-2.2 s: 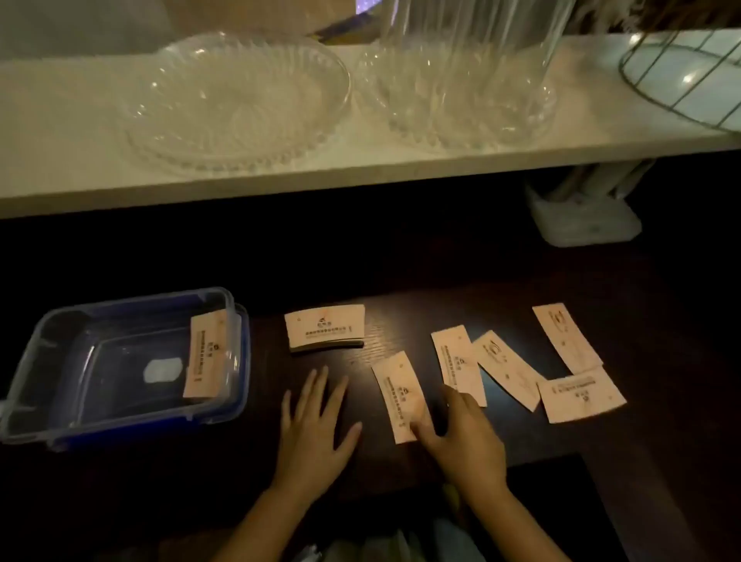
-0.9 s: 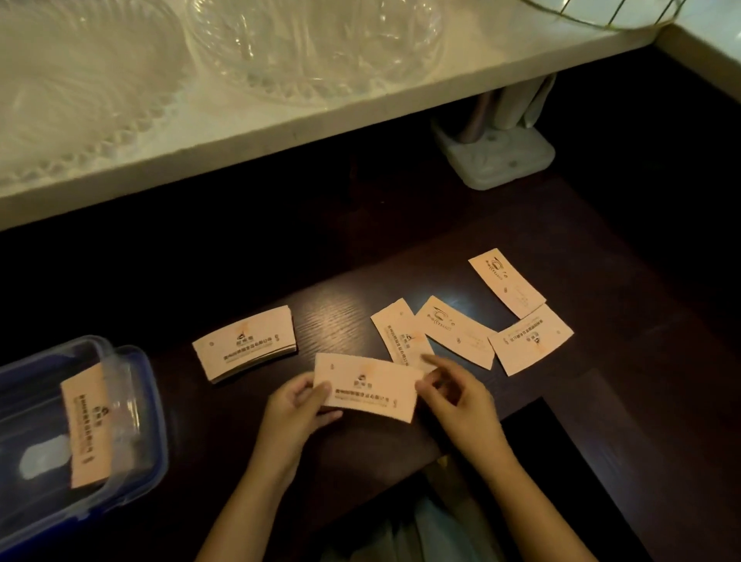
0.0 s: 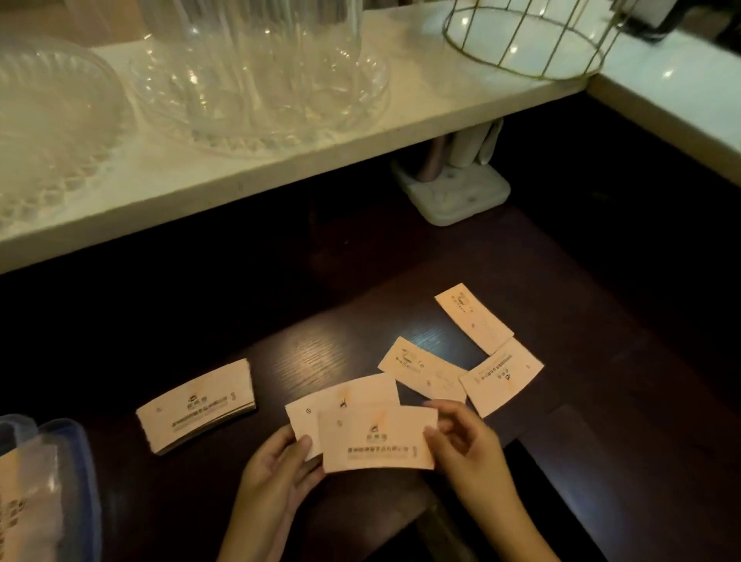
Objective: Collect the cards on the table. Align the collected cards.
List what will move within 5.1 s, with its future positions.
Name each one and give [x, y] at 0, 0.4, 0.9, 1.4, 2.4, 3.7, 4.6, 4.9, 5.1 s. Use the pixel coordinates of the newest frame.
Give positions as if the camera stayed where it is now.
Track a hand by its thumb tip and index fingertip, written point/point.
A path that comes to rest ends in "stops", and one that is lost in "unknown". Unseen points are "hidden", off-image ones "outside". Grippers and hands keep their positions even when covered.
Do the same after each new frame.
tan printed card: [340, 402] [352, 391] [361, 374] [389, 360] [320, 355] [316, 365] hidden hidden hidden
tan printed card: [379, 438] [378, 423] [386, 402] [408, 394] hidden hidden hidden hidden hidden
tan printed card: [501, 375] [501, 375] [499, 375] [459, 380] [337, 380] hidden hidden hidden hidden
tan printed card: [424, 371] [424, 371] [424, 371] [424, 371] [424, 372] [344, 399] hidden hidden hidden
tan printed card: [474, 319] [474, 319] [474, 319] [474, 319] [474, 319] [472, 315] [348, 411] hidden hidden
left hand: [311, 441]/[319, 422] [333, 422]/[334, 404] [343, 407]/[347, 392] [371, 393]/[377, 378] [304, 399]/[307, 380] [308, 415]/[305, 392] [318, 423]/[305, 392] [266, 403]/[278, 394] [240, 423]/[262, 416]
right hand: [425, 427]/[418, 408] [503, 393]/[513, 362] [499, 379]/[540, 357] [458, 368]/[441, 353] [438, 409]/[436, 353] [483, 342]/[476, 307] [363, 419]/[370, 329] [341, 413]/[316, 362] [337, 435]/[301, 387]

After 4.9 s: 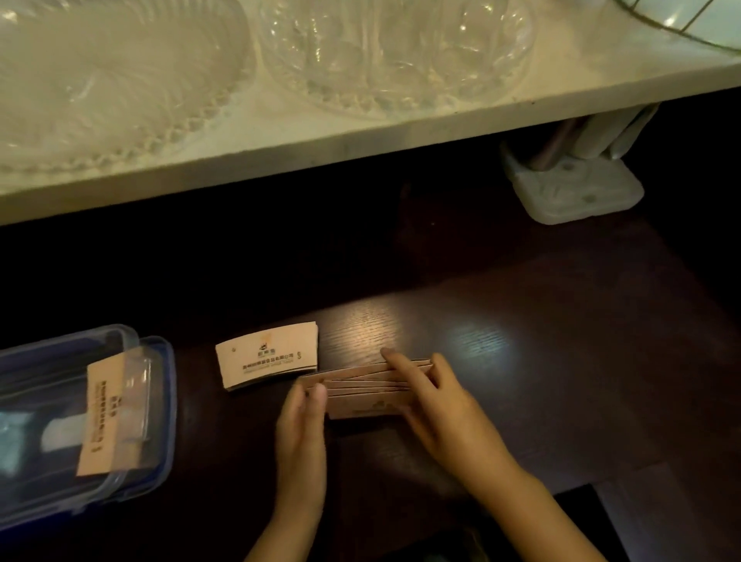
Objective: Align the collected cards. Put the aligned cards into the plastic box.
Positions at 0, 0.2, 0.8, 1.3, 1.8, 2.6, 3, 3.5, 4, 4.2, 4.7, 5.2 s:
stack of tan printed cards: [267, 353] [267, 353] [267, 353] [267, 353] [273, 360] [320, 389] [346, 396] [350, 394] [330, 393] [328, 400] [310, 437] [56, 507]
left hand: [330, 378]/[343, 371] [302, 389]/[322, 386] [325, 414]/[304, 388] [307, 432]/[287, 393] [232, 371]/[211, 355] [250, 364]/[278, 352] [289, 385]/[300, 353] [319, 422]/[305, 371] [316, 416]/[300, 382] [319, 411]/[300, 386] [295, 455]/[273, 414] [27, 528]/[21, 495]
right hand: [398, 403]/[385, 347] [388, 424]/[364, 368] [383, 429]/[390, 384] [362, 417]/[381, 370] [294, 348]/[326, 322] [356, 406]/[353, 350] [379, 417]/[386, 364] [383, 419]/[386, 367] [348, 423]/[355, 402] [341, 434]/[347, 414] [311, 421]/[305, 395] [87, 463]/[64, 433]

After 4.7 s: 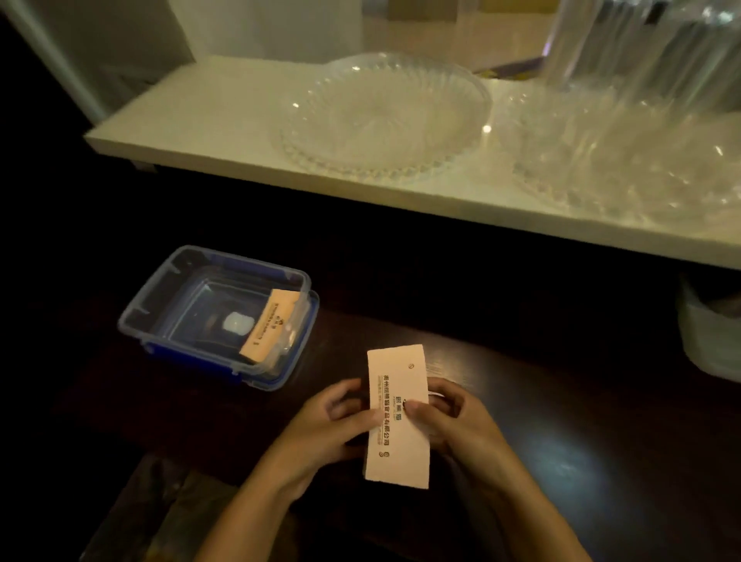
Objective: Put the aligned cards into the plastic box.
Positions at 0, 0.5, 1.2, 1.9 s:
stack of tan printed cards: [397, 415] [243, 360] [236, 320] [249, 324]
left hand: [384, 419]/[377, 384] [224, 362]/[227, 342] [224, 317]/[230, 308] [237, 315]/[248, 312]
right hand: [403, 404]/[405, 383] [274, 343]/[273, 319] [248, 348]/[265, 328] [249, 346]/[264, 329]

